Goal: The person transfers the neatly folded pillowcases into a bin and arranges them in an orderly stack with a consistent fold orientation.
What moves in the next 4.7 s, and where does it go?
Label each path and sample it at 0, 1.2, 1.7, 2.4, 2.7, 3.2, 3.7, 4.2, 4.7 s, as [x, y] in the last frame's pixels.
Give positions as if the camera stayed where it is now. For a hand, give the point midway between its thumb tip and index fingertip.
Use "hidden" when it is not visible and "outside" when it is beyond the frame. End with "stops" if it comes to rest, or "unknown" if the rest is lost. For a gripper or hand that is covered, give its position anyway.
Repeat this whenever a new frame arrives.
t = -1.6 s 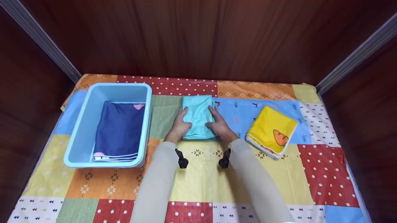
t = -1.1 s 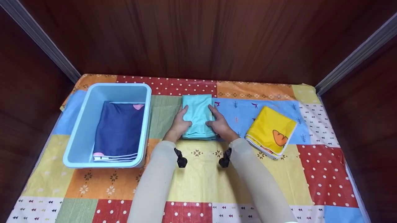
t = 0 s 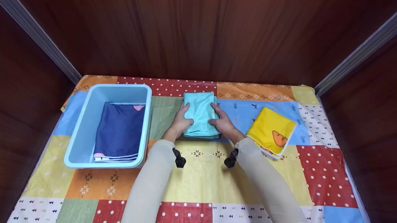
folded turquoise pillowcase: [200, 115] [206, 116] [207, 117] [208, 118] [208, 118] [210, 117] stops
left hand: [193, 110] [199, 111] [200, 112] [200, 112] [200, 112] [202, 112] stops
right hand: [213, 110] [220, 112] [221, 113] [222, 113] [223, 113] [224, 112] [225, 112] [227, 113] [228, 114]

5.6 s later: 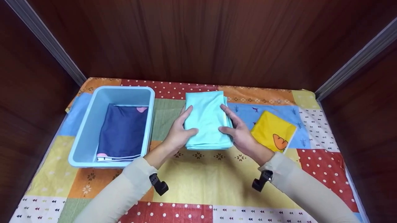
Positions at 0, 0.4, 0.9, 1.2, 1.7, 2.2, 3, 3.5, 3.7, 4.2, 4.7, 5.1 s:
folded turquoise pillowcase: [207, 120] [203, 121] [200, 120] [198, 120] [194, 120] [190, 119] [182, 118] [177, 118] [175, 119] [170, 120] [165, 120] [163, 120]
right hand: [223, 115] [218, 116] [216, 116] [214, 116] [210, 115] [206, 114] [198, 112] [194, 112] [192, 113] [187, 114] [182, 114] [179, 113]

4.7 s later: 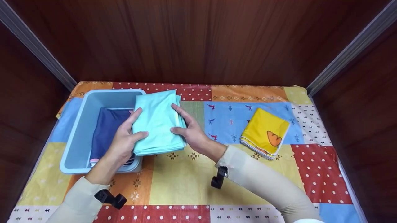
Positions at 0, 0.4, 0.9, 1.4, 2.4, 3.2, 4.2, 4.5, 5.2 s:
folded turquoise pillowcase: [158, 122] [155, 122] [151, 122] [148, 124] [138, 126] [130, 128] [117, 128] [115, 128] [113, 129]
left hand: [148, 118] [145, 119] [141, 120] [137, 120] [128, 122] [122, 124] [110, 122] [106, 122] [102, 123]
right hand: [175, 115] [172, 114] [168, 115] [165, 116] unknown

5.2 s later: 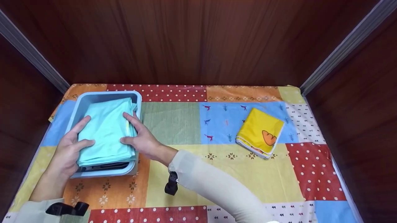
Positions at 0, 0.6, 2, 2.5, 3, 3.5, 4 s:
folded turquoise pillowcase: [107, 131] [102, 130] [118, 144] stops
left hand: [96, 125] [92, 124] [107, 120] [121, 123] [127, 123] [139, 120] [150, 116]
right hand: [126, 124] [120, 124] [135, 116] [142, 118] [150, 117] [164, 115] [178, 113]

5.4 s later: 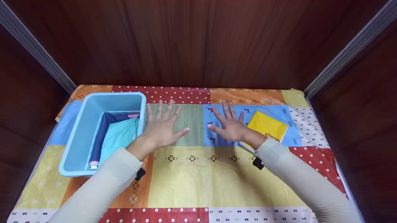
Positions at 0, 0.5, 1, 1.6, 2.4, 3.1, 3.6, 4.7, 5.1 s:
folded yellow pillowcase with orange print: [266, 129] [266, 129] [266, 129] [266, 129] [266, 129] [266, 129] [260, 135] [256, 141] [256, 142]
left hand: [189, 115] [199, 116] [209, 117] [218, 122] [237, 128] [254, 140] [252, 140] [250, 144] [245, 146]
right hand: [213, 114] [222, 115] [231, 115] [245, 117] [265, 118] [280, 125] [281, 127] [277, 134] [276, 138]

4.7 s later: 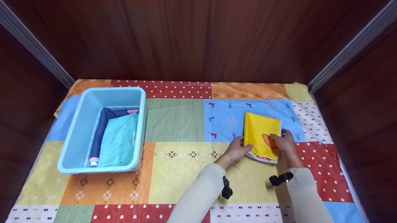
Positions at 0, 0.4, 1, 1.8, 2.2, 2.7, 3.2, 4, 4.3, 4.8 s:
right hand: [280, 130] [279, 133] [278, 132] [277, 127] [272, 135] [270, 137] [270, 137] [271, 136] [273, 136] [275, 133]

